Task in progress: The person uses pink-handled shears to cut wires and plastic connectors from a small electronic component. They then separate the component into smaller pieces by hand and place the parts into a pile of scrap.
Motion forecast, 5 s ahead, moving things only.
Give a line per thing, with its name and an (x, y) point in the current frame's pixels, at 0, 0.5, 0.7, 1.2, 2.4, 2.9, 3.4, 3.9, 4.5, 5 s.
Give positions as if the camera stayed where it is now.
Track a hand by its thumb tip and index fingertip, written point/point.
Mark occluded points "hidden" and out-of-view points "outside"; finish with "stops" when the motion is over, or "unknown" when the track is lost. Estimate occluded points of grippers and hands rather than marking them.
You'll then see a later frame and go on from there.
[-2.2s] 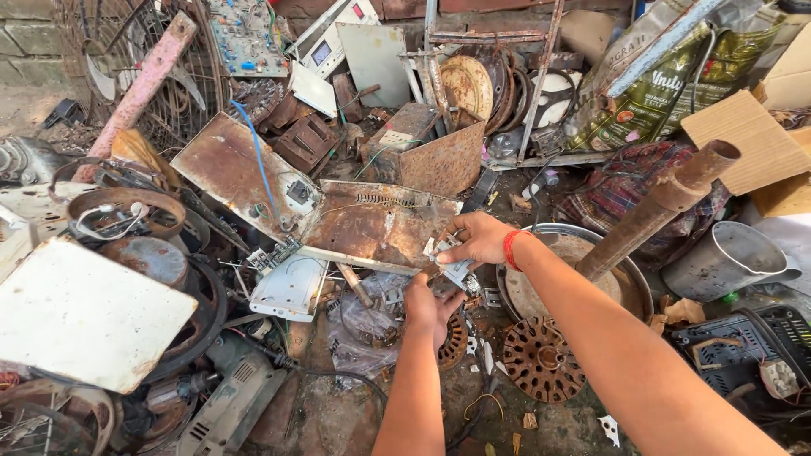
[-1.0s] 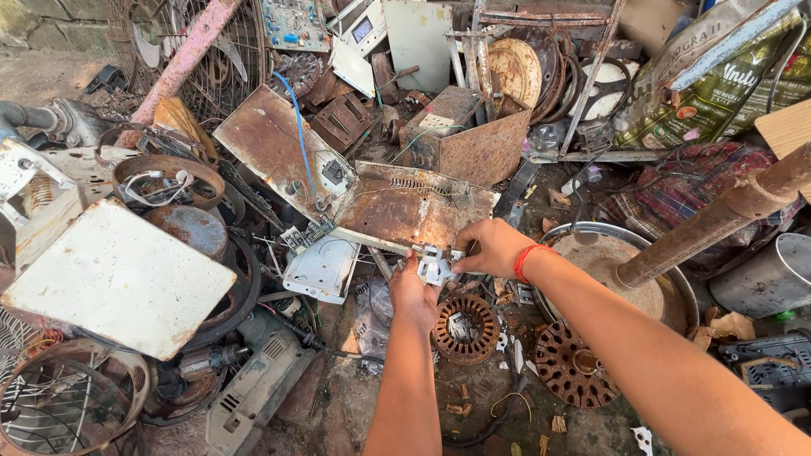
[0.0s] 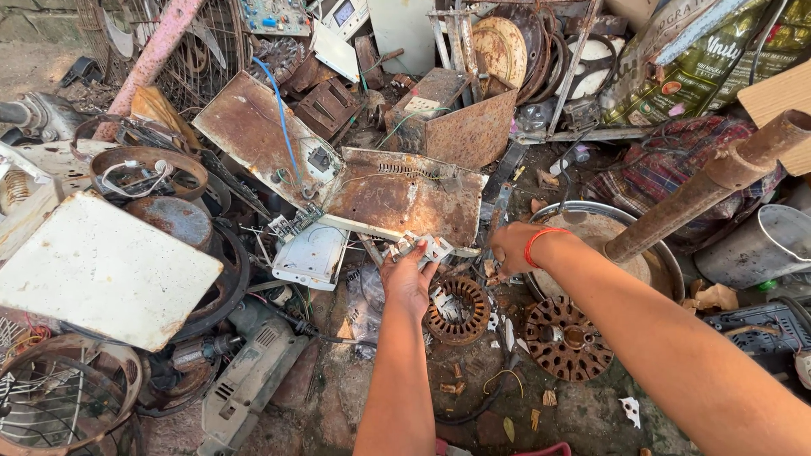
bunch of small grey metal lamination plates: (422, 248) (412, 259) (406, 262) (406, 269) (434, 269) (440, 267) (441, 267) (434, 271) stops
left hand: (426, 244)/(389, 251) (412, 254)/(393, 250) (402, 259)/(390, 253) (379, 266)/(388, 264) (439, 275)/(422, 258) (431, 260)/(414, 257) (436, 268)/(421, 255) (415, 259)/(421, 253) (415, 260)/(425, 256) (425, 263)/(427, 261)
right hand: (504, 279)/(506, 262) (462, 303)/(442, 283) (450, 307)/(430, 290) (437, 270)/(435, 263) (441, 258)/(440, 252) (463, 290)/(466, 250) (469, 286)/(459, 249) (454, 283)/(445, 243) (444, 260)/(442, 241) (447, 245)/(445, 240)

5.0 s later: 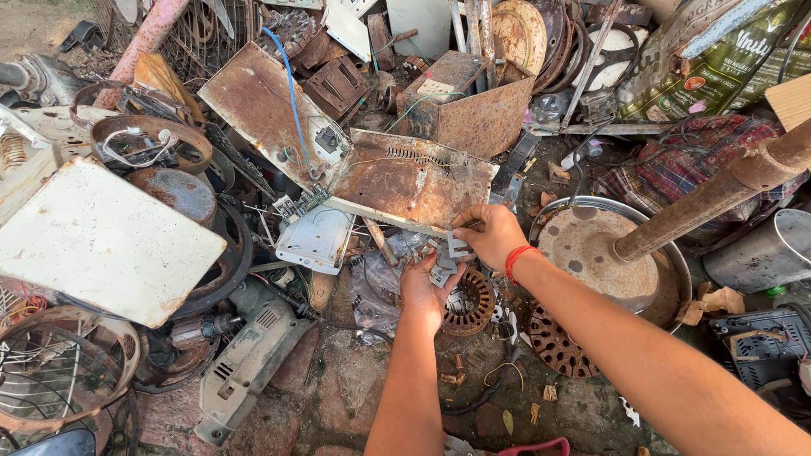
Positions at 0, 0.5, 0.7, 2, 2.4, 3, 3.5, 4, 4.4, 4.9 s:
left hand: (432, 252)/(433, 249) (437, 259)/(417, 256) (429, 258)/(424, 252) (428, 258)/(433, 250) (418, 263)/(410, 253) (445, 259)/(409, 252) (456, 262)/(424, 250) (424, 250)/(435, 245) (420, 241)/(440, 247) (422, 240)/(443, 244)
right hand: (456, 234)/(454, 228) (452, 269)/(450, 239) (452, 274)/(450, 241) (453, 275)/(460, 237) (440, 264)/(447, 246) (451, 244)/(452, 244) (453, 251)/(457, 254) (455, 258)/(461, 252) (461, 285)/(454, 242) (461, 287)/(455, 245)

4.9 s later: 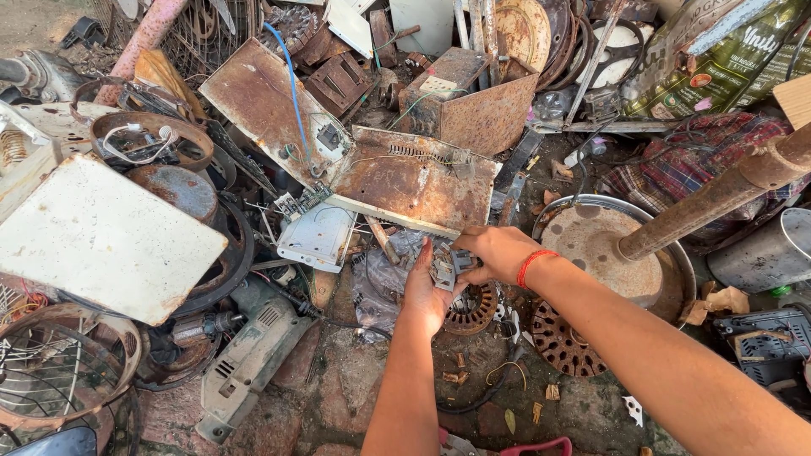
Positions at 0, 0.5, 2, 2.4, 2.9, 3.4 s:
bunch of small grey metal lamination plates: (444, 267) (443, 267) (432, 253) (429, 253) (443, 260) (440, 266)
left hand: (424, 239)/(446, 243) (423, 240)/(444, 244) (421, 249)/(422, 242) (431, 257)/(419, 241) (437, 260)/(421, 245) (407, 240)/(421, 245)
right hand: (463, 286)/(458, 244) (472, 279)/(472, 236) (439, 233)/(454, 235) (435, 254)/(443, 265) (458, 283)/(462, 250) (459, 287)/(449, 249)

